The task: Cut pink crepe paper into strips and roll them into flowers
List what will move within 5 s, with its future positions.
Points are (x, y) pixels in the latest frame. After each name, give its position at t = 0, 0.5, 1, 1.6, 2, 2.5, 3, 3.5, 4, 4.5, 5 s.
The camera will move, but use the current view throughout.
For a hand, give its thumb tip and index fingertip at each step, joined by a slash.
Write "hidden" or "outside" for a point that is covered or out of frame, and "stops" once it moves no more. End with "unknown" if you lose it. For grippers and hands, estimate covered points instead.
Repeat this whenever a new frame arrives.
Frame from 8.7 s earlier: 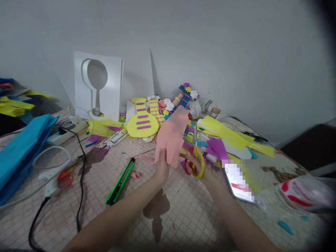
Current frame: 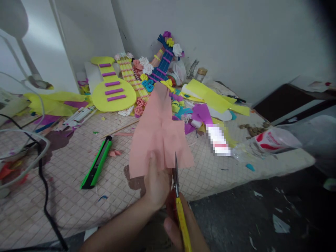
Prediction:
left hand: (152, 152)/(177, 148) (152, 152)/(177, 148) (153, 150)/(175, 146) (152, 151)/(170, 144) (151, 151)/(171, 145) (151, 151)/(173, 146) (153, 154)/(176, 149) (154, 155)/(179, 151) (154, 154)/(181, 150) (160, 154)/(185, 153) (158, 157)/(186, 154)
right hand: (163, 223)/(167, 188) (166, 220)/(165, 188) (168, 213)/(163, 190) (169, 209)/(164, 191) (168, 207)/(164, 193) (169, 205)/(161, 198) (174, 207)/(163, 194) (174, 205)/(165, 191) (172, 203)/(166, 193) stops

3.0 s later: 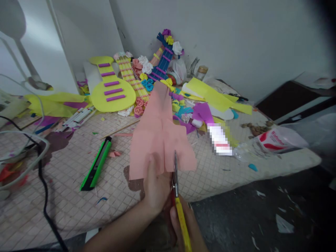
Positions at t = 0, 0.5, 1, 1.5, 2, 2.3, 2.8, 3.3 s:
left hand: (153, 155)/(175, 150) (153, 156)/(179, 152) (154, 155)/(180, 151) (160, 155)/(185, 154) (157, 158)/(186, 155) (158, 159)/(183, 153) (156, 161)/(180, 155) (156, 160)/(181, 154)
right hand: (174, 210)/(163, 196) (174, 208)/(165, 193) (172, 205)/(166, 194) (175, 208)/(166, 194) (174, 206)/(165, 196) (177, 208)/(167, 197) (176, 212)/(170, 195) (175, 214)/(173, 195)

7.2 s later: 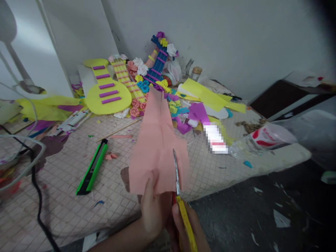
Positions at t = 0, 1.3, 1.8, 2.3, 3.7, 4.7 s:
pink crepe paper sheet: (158, 142) (157, 143) (151, 148) (152, 153) (158, 151) (156, 150)
scissors with red and yellow handles: (178, 198) (179, 199) (186, 188) (193, 176) (209, 202) (212, 207)
left hand: (158, 169)/(177, 163) (154, 170)/(168, 161) (137, 172)/(154, 162) (125, 225)/(136, 234) (165, 184)/(161, 177) (159, 189)/(156, 191)
right hand: (174, 207)/(168, 201) (172, 225)/(169, 208) unknown

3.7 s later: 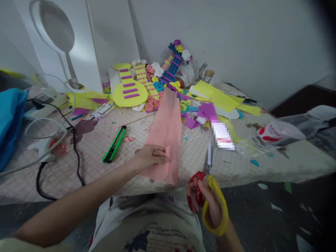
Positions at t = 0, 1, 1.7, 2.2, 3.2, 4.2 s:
pink crepe paper sheet: (166, 137) (166, 137) (164, 138) (164, 139) (140, 122) (140, 122)
scissors with red and yellow handles: (207, 179) (210, 184) (211, 178) (211, 167) hidden (170, 131)
left hand: (170, 161)/(167, 156) (165, 168)/(162, 169) (146, 131)/(147, 126) (149, 137)/(151, 125) (114, 140)/(116, 140) (114, 170)/(118, 161)
right hand: (198, 180)/(193, 192) (198, 187)/(196, 196) (196, 179)/(192, 187) (196, 167)/(190, 176) unknown

